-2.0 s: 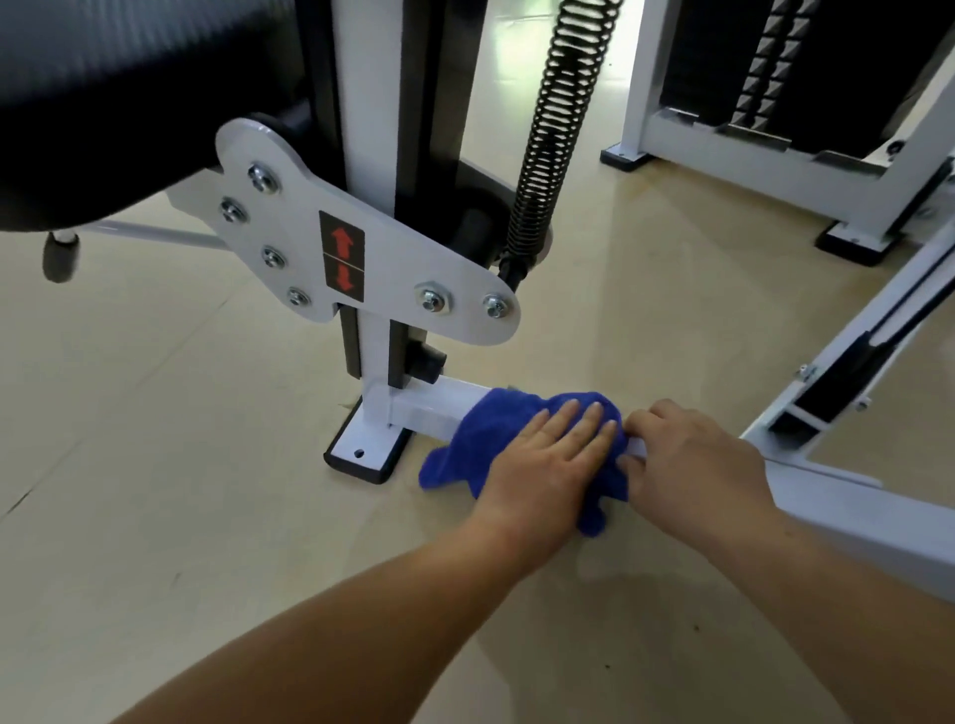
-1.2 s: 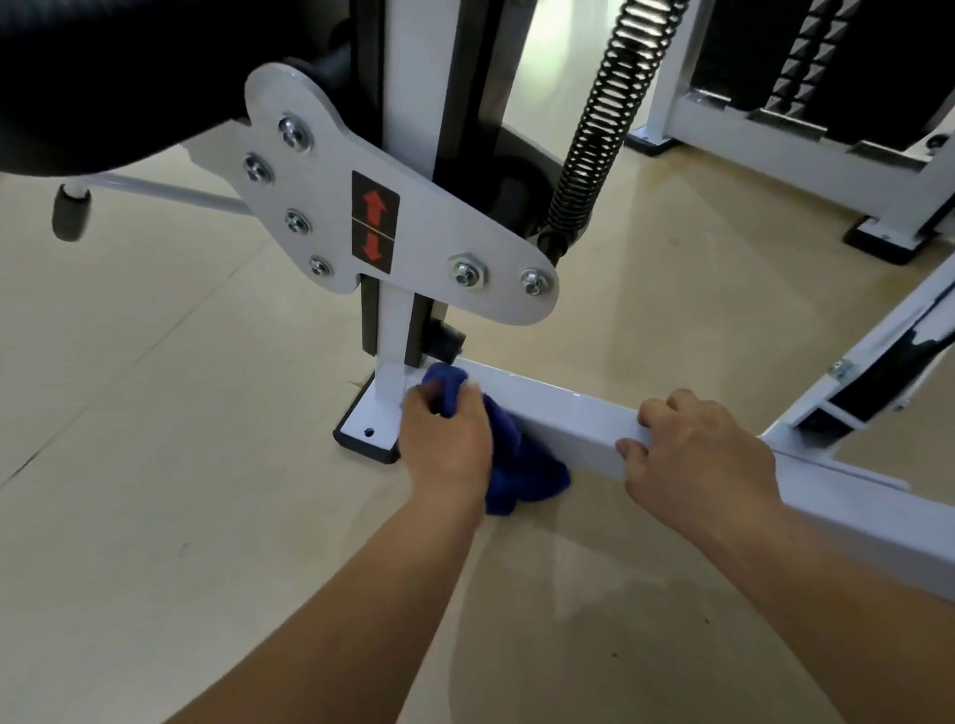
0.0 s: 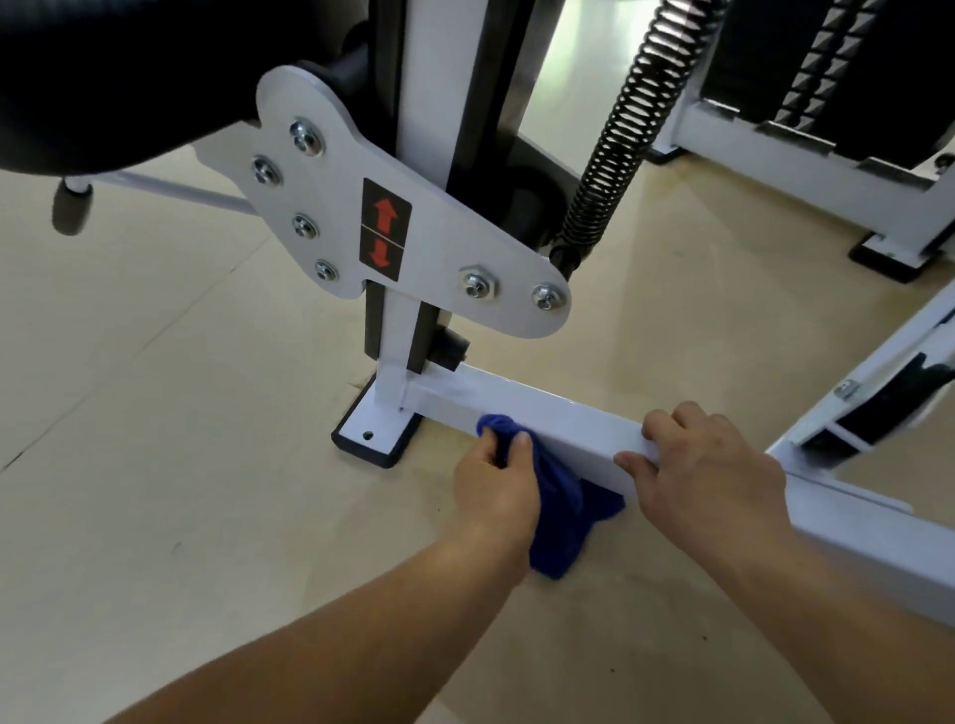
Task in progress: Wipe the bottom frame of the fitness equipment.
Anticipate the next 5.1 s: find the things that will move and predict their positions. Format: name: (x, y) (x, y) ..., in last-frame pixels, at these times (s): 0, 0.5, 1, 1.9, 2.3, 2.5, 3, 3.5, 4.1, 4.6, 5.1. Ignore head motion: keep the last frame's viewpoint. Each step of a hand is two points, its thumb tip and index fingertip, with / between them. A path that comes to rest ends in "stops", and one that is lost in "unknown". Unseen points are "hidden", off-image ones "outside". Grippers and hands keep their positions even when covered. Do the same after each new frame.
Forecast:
blue cleaning cloth: (554, 496) (579, 493) (618, 494) (799, 573) (851, 609) (870, 590) (791, 561) (841, 561) (953, 611) outside outside
left hand: (514, 428)/(521, 430) (543, 434)/(522, 430) (589, 460)/(598, 459) (774, 517)/(768, 528) (828, 536)/(829, 542) (856, 580)/(903, 583) (732, 535)/(764, 493) (746, 549)/(774, 503) (900, 631)/(943, 598) outside outside
right hand: (622, 441)/(650, 440) (622, 442)/(648, 439) (622, 443)/(648, 437) (869, 543)/(848, 505) (864, 581)/(840, 612) (862, 563)/(833, 573) (825, 544)/(828, 544) (888, 540)/(890, 572) outside outside outside

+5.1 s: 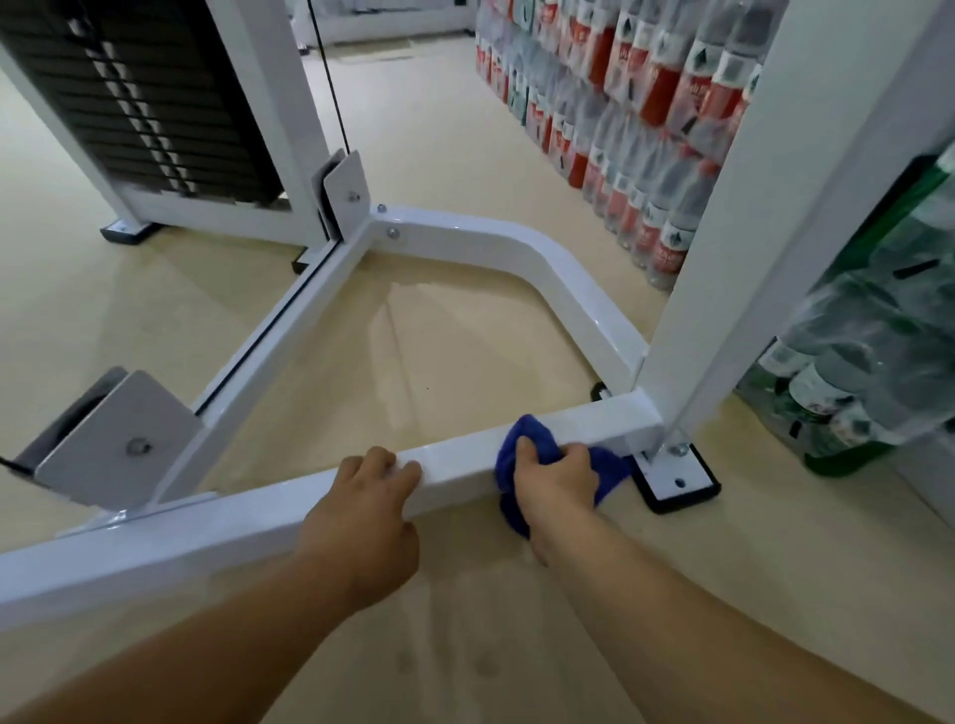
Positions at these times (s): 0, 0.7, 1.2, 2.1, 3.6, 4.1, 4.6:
blue cleaning cloth: (537, 460) (620, 429) (643, 415) (746, 297) outside hidden hidden
left hand: (413, 518)/(424, 461) (415, 530)/(427, 443) (663, 370)/(688, 356) (718, 200)/(743, 187) outside unknown
right hand: (530, 436)/(551, 451) (657, 395)/(666, 418) (632, 376)/(640, 391) (809, 310)/(794, 273) outside unknown

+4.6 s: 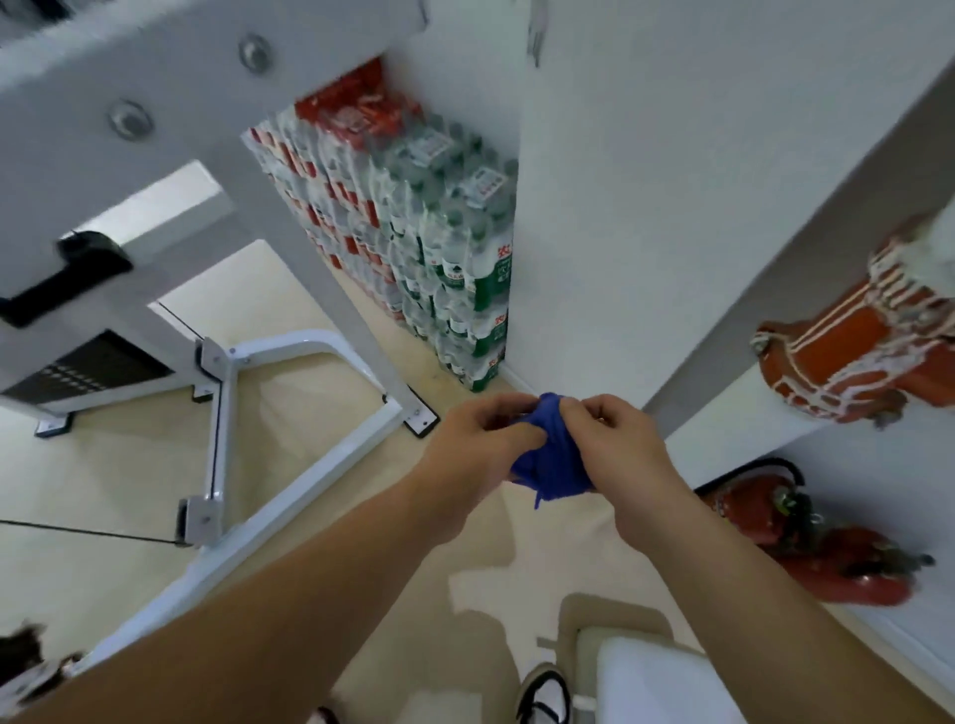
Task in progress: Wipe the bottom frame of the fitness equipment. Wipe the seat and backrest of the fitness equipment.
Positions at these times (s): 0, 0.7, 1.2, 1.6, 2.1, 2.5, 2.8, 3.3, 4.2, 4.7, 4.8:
blue cleaning cloth: (554, 449) outside hidden hidden hidden hidden hidden hidden outside outside outside
left hand: (532, 440)/(546, 411) outside unknown
right hand: (563, 401)/(562, 425) outside/(36, 660) unknown

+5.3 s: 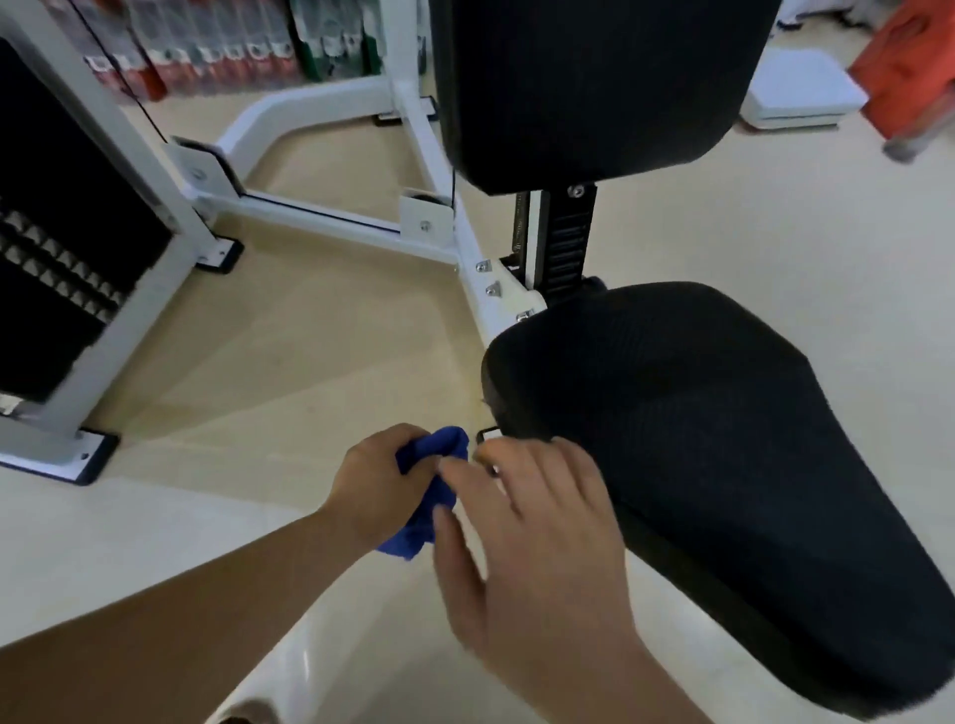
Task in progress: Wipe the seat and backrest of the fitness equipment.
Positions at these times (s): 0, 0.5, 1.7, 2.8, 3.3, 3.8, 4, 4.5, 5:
blue cleaning cloth: (428, 490) (443, 479) (497, 457) (548, 465) (547, 467) (536, 465) (488, 482) (502, 489) (517, 504)
left hand: (429, 460)/(440, 452) (445, 462)/(450, 460) (490, 473)/(503, 468) (464, 479)/(473, 441) (464, 479)/(473, 440) (465, 479)/(473, 439) (464, 479)/(472, 439) (457, 482)/(470, 442) (519, 500)/(514, 466)
right hand: (463, 509)/(467, 479) (492, 499)/(500, 486) (487, 509)/(493, 487) (554, 441)/(555, 430) (558, 448)/(555, 434) (547, 459)/(550, 454) (498, 480)/(499, 470) (507, 489)/(502, 469) (532, 477)/(518, 481)

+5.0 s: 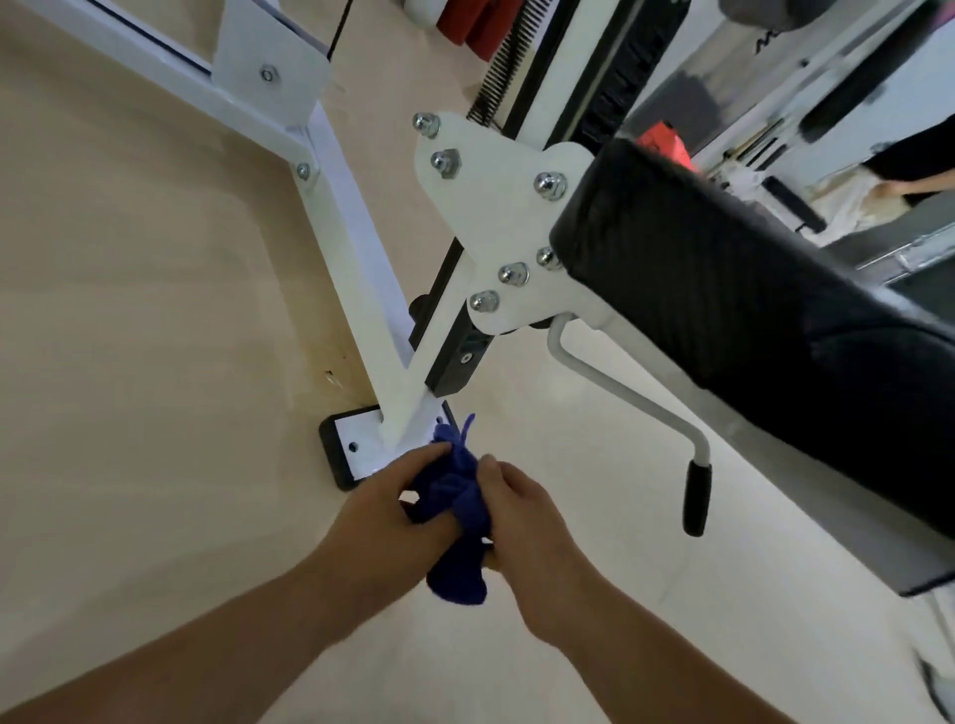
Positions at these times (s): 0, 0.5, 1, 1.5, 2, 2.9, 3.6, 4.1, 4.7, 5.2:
blue cleaning cloth: (458, 511) (483, 313) (521, 245) (411, 247) (496, 260) (470, 241) (572, 106) (530, 171) (529, 215) (472, 255)
left hand: (464, 504)/(463, 446) (496, 350)/(482, 262) (509, 308)/(522, 226) (412, 268)/(416, 228) (505, 258)/(497, 237) (468, 249)/(484, 214) (586, 153)/(592, 104) (511, 186)/(532, 149) (518, 236)/(536, 209) (464, 232)/(476, 225)
right hand: (478, 464)/(450, 474) (595, 449)/(590, 443) (544, 371)/(536, 389) (410, 237)/(372, 203) (645, 89)/(680, 145) (616, 94)/(643, 118) (648, 97)/(637, 134) (647, 110)/(625, 141) (649, 108)/(620, 140) (643, 113)/(620, 140)

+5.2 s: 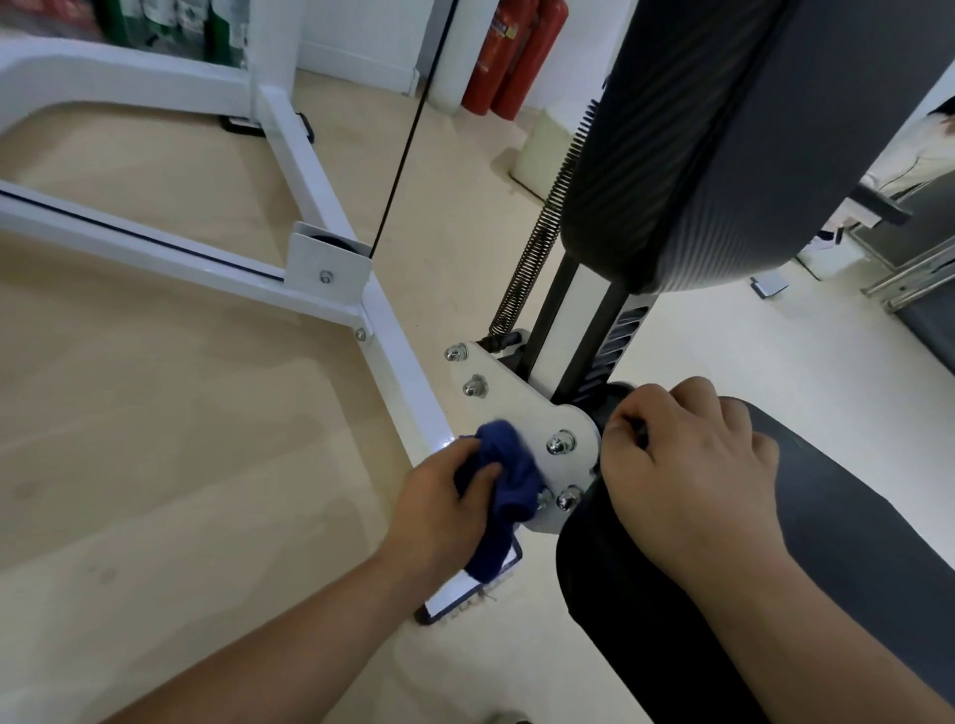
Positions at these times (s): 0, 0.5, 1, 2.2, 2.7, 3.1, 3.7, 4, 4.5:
blue cleaning cloth: (504, 487) (526, 444) (485, 413) (441, 355) (589, 320) (585, 336) (582, 333) (582, 322) (529, 207)
left hand: (495, 465)/(505, 457) (514, 470)/(532, 451) (471, 390)/(462, 359) (437, 379)/(447, 368) (579, 339)/(592, 302) (566, 291)/(589, 273) (557, 332)/(588, 307) (562, 291)/(605, 271) (509, 191)/(541, 147)
right hand: (628, 419)/(615, 418) (626, 422)/(611, 422) (587, 411)/(607, 383) (581, 410)/(608, 332) (591, 419)/(596, 375) (595, 417)/(612, 329) (595, 415)/(607, 330) (600, 420)/(614, 325) (696, 312)/(730, 283)

